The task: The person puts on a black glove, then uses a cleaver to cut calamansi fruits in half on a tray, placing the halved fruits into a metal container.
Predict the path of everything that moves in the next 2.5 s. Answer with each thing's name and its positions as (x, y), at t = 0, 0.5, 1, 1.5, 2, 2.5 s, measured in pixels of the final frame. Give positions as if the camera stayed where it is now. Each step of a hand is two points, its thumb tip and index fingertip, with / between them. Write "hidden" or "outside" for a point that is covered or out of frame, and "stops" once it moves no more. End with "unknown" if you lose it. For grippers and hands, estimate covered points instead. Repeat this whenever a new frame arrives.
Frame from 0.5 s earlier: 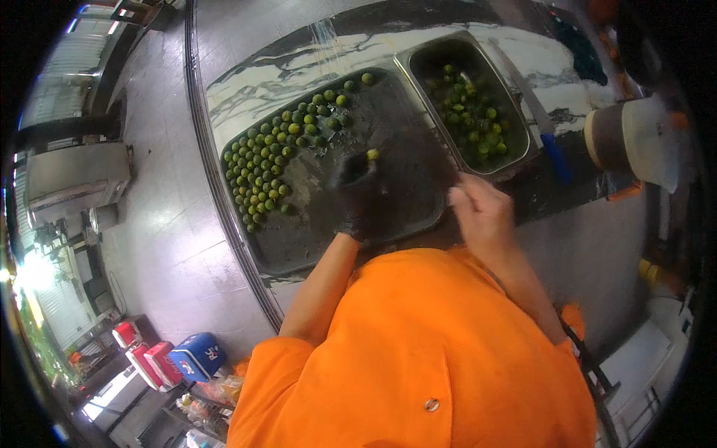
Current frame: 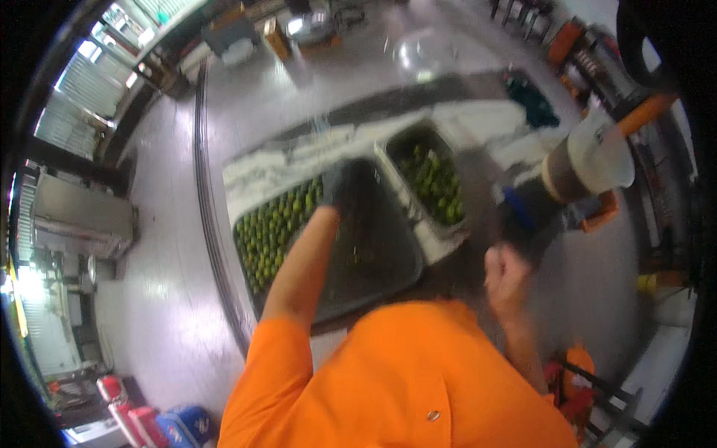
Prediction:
steel cleaver: (482, 211) (417, 225) (378, 247) (372, 256) (344, 237) (344, 237)
left hand: (363, 168)/(365, 166) (349, 216)/(349, 212) (363, 248)/(360, 242) (367, 253)/(365, 246) stops
right hand: (491, 251)/(494, 269) (444, 264)/(447, 263) (417, 274)/(414, 261) (417, 284)/(412, 267) (386, 268)/(381, 254) (385, 264)/(382, 255)

